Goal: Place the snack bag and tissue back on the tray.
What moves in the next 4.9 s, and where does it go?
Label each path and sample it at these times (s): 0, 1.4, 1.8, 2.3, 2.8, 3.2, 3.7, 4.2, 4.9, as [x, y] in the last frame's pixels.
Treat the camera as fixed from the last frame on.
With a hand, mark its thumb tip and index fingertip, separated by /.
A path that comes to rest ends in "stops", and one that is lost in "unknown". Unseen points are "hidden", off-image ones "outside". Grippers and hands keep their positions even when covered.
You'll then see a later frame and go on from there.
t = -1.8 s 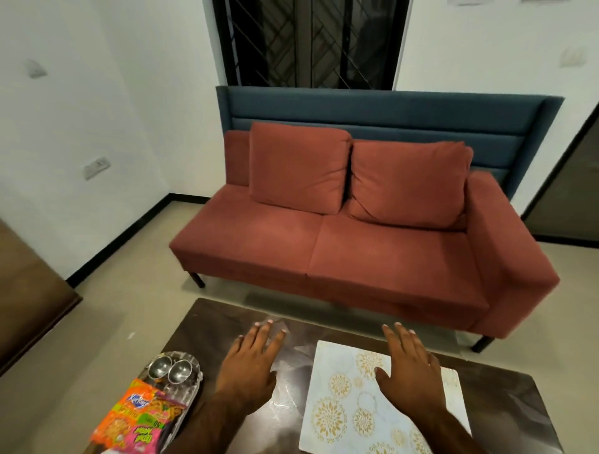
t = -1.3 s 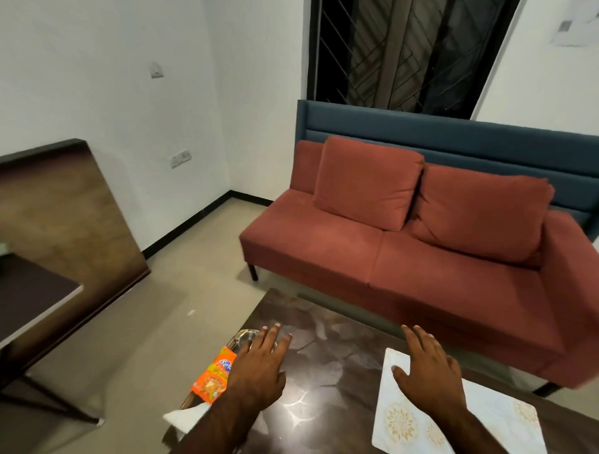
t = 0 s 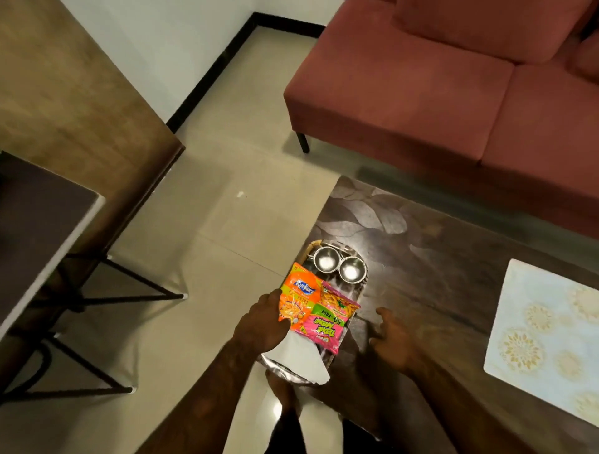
printed serving tray: [315, 314] [339, 320] [373, 334] [379, 342] [378, 337] stops
orange Kurkure snack bag: [299, 298] [324, 301] [354, 318] [360, 328] [361, 325] [363, 324] [362, 327] [298, 312] [295, 284]
pink Tedhe Medhe snack bag: [328, 318] [360, 327] [393, 343] [398, 353] [395, 348] [395, 348] [394, 346] [365, 337] [329, 297]
white folded tissue: [299, 358] [315, 366] [353, 387] [362, 396] stops
small steel cup: [327, 259] [355, 263] [384, 281] [388, 291] stops
small steel cup: [352, 271] [382, 275] [412, 292] [417, 300] stops
left hand: [288, 318]/[281, 298] [268, 324]/[278, 319] [260, 317]/[269, 311] [260, 316]/[270, 312] [304, 313]/[308, 305] [351, 324]/[347, 309] [356, 328]/[348, 316] [288, 313]/[293, 303] [277, 293]/[275, 276]
right hand: [372, 343]/[380, 311] [374, 351]/[364, 337] [405, 368]/[395, 350] [413, 377]/[403, 362] [416, 373]/[408, 360] [413, 336]/[411, 348] [395, 339]/[397, 340] [367, 330]/[369, 326] [339, 311]/[342, 305]

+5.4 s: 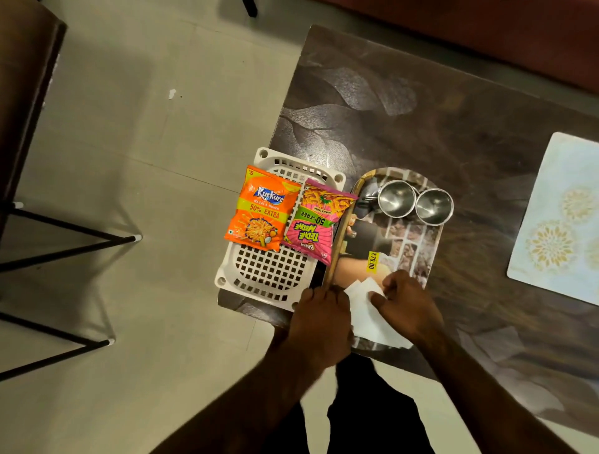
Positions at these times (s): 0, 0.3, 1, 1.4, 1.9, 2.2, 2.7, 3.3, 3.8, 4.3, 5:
white folded tissue: [369, 314] [371, 322] [369, 334] [370, 335] [356, 323] [280, 282] [288, 281] [279, 265] stops
left hand: [349, 325]/[339, 293] [357, 316]/[339, 286] [352, 315]/[352, 292] [335, 356]/[347, 335] [333, 312]/[330, 301] [268, 264]/[269, 256] [283, 266]/[291, 254] [390, 221]/[400, 172] [401, 217]/[393, 172] [390, 213]/[403, 173] [396, 215]/[398, 172]
right hand: [370, 293]/[384, 288] [371, 291]/[382, 294] [370, 336]/[376, 310] [390, 328]/[377, 310] [397, 315]/[382, 308] [389, 311]/[362, 302] [376, 296]/[360, 291] [427, 230]/[449, 190] [412, 220]/[449, 198] [419, 222]/[440, 205] [418, 227]/[441, 188]

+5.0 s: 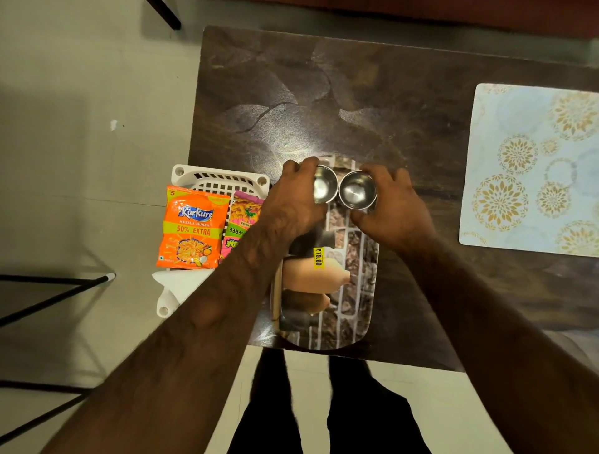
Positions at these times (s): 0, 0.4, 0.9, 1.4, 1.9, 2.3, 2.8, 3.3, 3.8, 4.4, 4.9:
pink Tedhe Medhe snack bag: [241, 227] [241, 227] [241, 227] [241, 227] [241, 227] [241, 227] [241, 227] [246, 239] [298, 267] [299, 249] [300, 245]
left hand: [324, 206]/[318, 162] [324, 207]/[318, 162] [312, 209]/[311, 156] [316, 208]/[313, 161] [319, 208]/[311, 163] [320, 211]/[309, 162] [213, 243]/[210, 227] [231, 245]/[233, 239] [289, 257]/[285, 230] [254, 230]/[248, 208] [187, 239]/[155, 226]
right hand: [348, 214]/[365, 169] [338, 200]/[379, 182] [347, 211]/[380, 179] [351, 210]/[364, 169] [351, 210]/[364, 170] [352, 212]/[372, 165] [277, 250]/[278, 241] [245, 237]/[255, 228] [296, 263]/[299, 254] [309, 240]/[328, 239] [311, 250]/[309, 234]

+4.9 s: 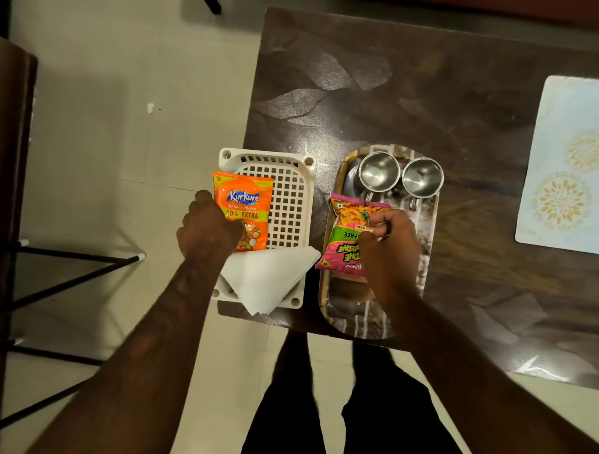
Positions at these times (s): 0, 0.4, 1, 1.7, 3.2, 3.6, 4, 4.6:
orange Kurkure snack bag: [241, 212] [245, 212] [357, 282] [413, 276] [414, 241] stops
white folded tissue: [265, 276] [265, 276] [265, 276] [265, 276] [276, 274] [274, 255] [287, 272] [340, 279]
left hand: [241, 221]/[211, 206] [244, 216]/[238, 203] [356, 279]/[367, 263] [399, 252]/[390, 240] [261, 276]/[259, 250] [267, 260]/[276, 238] [287, 264]/[293, 248] [336, 274]/[329, 250]
right hand: [370, 237]/[369, 222] [354, 241]/[348, 225] [390, 254]/[389, 231] [437, 283]/[442, 282] [363, 283]/[363, 276] [317, 281]/[313, 262] [310, 278]/[308, 258] [348, 257]/[338, 257]

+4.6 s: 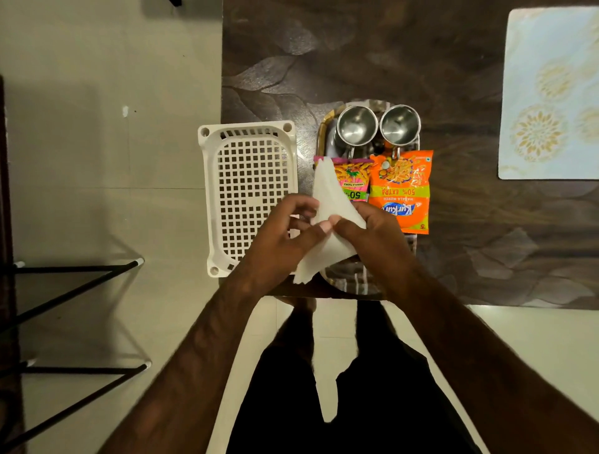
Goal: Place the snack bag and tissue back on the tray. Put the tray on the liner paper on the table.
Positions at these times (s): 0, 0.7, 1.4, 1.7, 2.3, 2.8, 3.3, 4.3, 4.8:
white folded tissue: [329, 223] [332, 217] [329, 201] [327, 205] [365, 238] [365, 278] [357, 265] [388, 256] [388, 256]
left hand: [326, 224]/[317, 204] [310, 218]/[327, 208] [319, 201]/[329, 192] [319, 212]/[316, 190] [353, 228]/[348, 216] [366, 283]/[357, 278] [362, 265]/[353, 271] [292, 256]/[294, 268] [216, 224]/[215, 213]
right hand: [337, 208]/[328, 210] [337, 208]/[341, 192] [328, 215]/[331, 189] [358, 212]/[352, 183] [362, 215]/[356, 201] [384, 256]/[377, 239] [381, 254]/[376, 239] [330, 244]/[317, 233] [275, 287]/[267, 262]

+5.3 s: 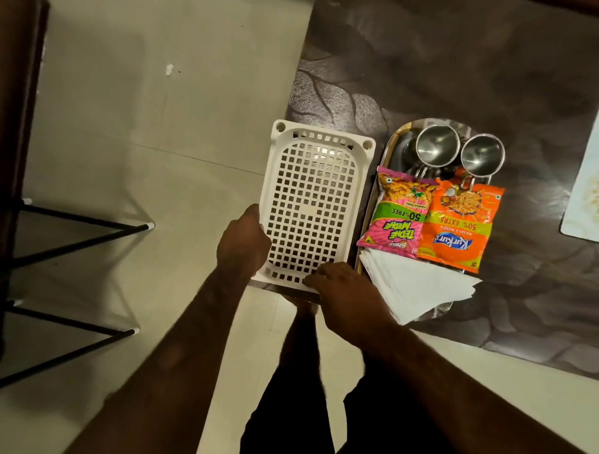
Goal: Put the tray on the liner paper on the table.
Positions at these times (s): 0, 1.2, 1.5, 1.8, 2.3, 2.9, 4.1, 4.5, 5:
printed serving tray: [424, 221] [424, 219] [420, 217] [425, 223] [468, 248] outside outside outside outside
orange Kurkure snack bag: [460, 226] [460, 225] [457, 226] [462, 231] [499, 272] [582, 257] outside outside outside
pink Tedhe Medhe snack bag: [399, 212] [402, 213] [398, 212] [403, 214] [460, 214] outside outside outside outside
white folded tissue: [415, 286] [402, 286] [402, 287] [400, 291] [392, 292] [471, 206] outside [598, 170] [588, 176]
small steel cup: [437, 146] [435, 147] [431, 147] [442, 150] [552, 171] outside outside outside outside
small steel cup: [482, 155] [482, 159] [478, 160] [488, 165] [585, 215] outside outside outside outside
left hand: [257, 225]/[262, 218] [389, 299]/[378, 298] [399, 297]/[373, 292] [405, 301]/[382, 294] [396, 300]/[383, 273] [546, 188]/[555, 166] outside outside outside
right hand: [323, 296]/[306, 277] [429, 112]/[427, 107] [421, 104]/[416, 123] [433, 109]/[427, 131] [572, 126]/[546, 163] outside outside outside outside

